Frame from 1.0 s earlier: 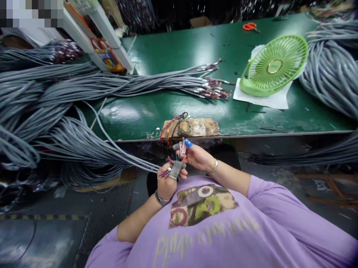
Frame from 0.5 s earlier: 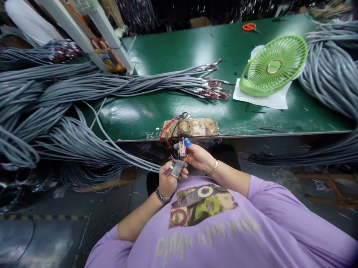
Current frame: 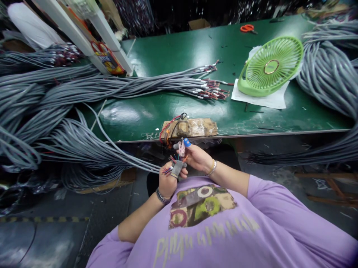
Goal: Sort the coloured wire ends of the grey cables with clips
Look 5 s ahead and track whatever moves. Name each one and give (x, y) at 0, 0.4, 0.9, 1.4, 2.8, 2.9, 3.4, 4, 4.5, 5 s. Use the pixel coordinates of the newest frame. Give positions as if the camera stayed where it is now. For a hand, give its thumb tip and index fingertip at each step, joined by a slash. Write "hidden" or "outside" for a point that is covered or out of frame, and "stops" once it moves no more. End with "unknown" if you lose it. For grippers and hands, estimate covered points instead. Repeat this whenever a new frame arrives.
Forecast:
bunch of grey cables with coloured wire ends: (153, 169) (152, 170) (152, 171) (152, 170) (152, 167) (151, 167) (153, 167) (152, 173) (151, 180) (149, 181)
left hand: (181, 164)/(184, 168) (180, 166)/(183, 171) (182, 164)/(185, 172) (180, 165)/(182, 170) (180, 166)/(183, 170) (179, 166)/(183, 171) (181, 162)/(184, 167) (180, 163)/(185, 167) (189, 171)/(189, 173) (178, 171)/(183, 172)
right hand: (185, 137)/(176, 147) (184, 154)/(183, 161) (182, 161)/(182, 160) (177, 161)/(181, 162) (183, 138)/(177, 148) (181, 141)/(177, 148) (183, 137)/(178, 146) (191, 135)/(183, 147) (179, 171)/(178, 166) (179, 170)/(184, 167)

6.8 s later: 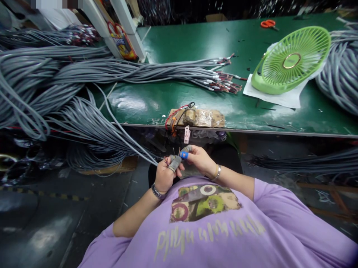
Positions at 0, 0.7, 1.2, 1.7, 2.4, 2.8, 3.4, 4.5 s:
bunch of grey cables with coloured wire ends: (152, 161) (153, 161) (152, 159) (154, 159) (154, 160) (152, 159) (154, 160) (157, 153)
left hand: (180, 158)/(182, 167) (182, 158)/(184, 167) (179, 158)/(181, 166) (180, 158)/(182, 167) (181, 160)/(183, 169) (180, 158)/(181, 167) (181, 159)/(183, 168) (185, 154)/(187, 160)
right hand: (180, 154)/(182, 154) (181, 154)/(183, 154) (187, 150)/(185, 153) (182, 155)/(184, 155) (180, 154)/(183, 155) (182, 155)/(184, 154) (181, 155)/(183, 155) (192, 128)/(185, 140)

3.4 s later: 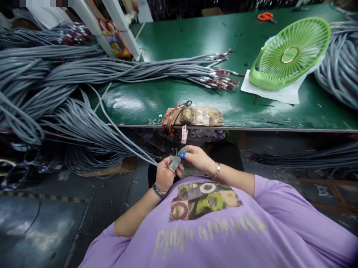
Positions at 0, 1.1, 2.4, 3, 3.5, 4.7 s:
bunch of grey cables with coloured wire ends: (152, 162) (154, 154) stops
left hand: (180, 159)/(182, 168) (183, 154)/(185, 160) (184, 152)/(186, 158) stops
right hand: (179, 155)/(181, 155) (189, 128)/(183, 140) (187, 128)/(184, 137) (187, 123)/(181, 133) stops

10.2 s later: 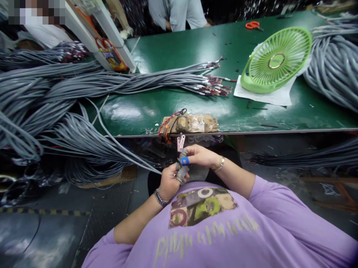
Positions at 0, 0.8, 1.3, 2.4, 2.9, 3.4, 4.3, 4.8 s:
bunch of grey cables with coloured wire ends: (155, 170) (152, 171) (147, 168) (147, 167) (147, 166) (145, 165) stops
left hand: (186, 170)/(187, 173) (185, 164)/(186, 170) (175, 161)/(181, 169) (174, 161)/(179, 168) (172, 162)/(178, 168) (170, 160)/(175, 166) (172, 161)/(178, 169) (168, 162)/(174, 167)
right hand: (180, 164)/(182, 162) (181, 162)/(184, 161) (179, 158)/(183, 159) (180, 157)/(184, 156) (178, 159)/(181, 158) (177, 161)/(181, 160) (177, 160)/(181, 158) (181, 157)/(183, 157)

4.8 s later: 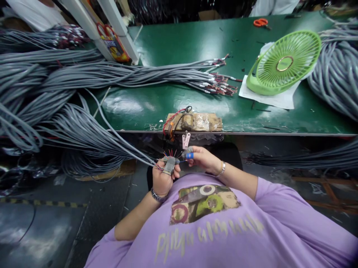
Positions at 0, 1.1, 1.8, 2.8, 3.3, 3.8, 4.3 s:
bunch of grey cables with coloured wire ends: (149, 162) (155, 163) (155, 162) (154, 163) (156, 162) (156, 163) (154, 160)
left hand: (173, 159)/(178, 164) (185, 156)/(185, 164) (183, 156)/(186, 164) (180, 157)/(183, 163) (183, 156)/(184, 161) (183, 159)/(184, 163) (180, 158)/(179, 158)
right hand: (186, 155)/(187, 155) (188, 128)/(180, 138) (190, 128)/(180, 139) (187, 132)/(183, 140) (189, 128)/(182, 138) (193, 129)/(182, 138) (188, 131)/(182, 139)

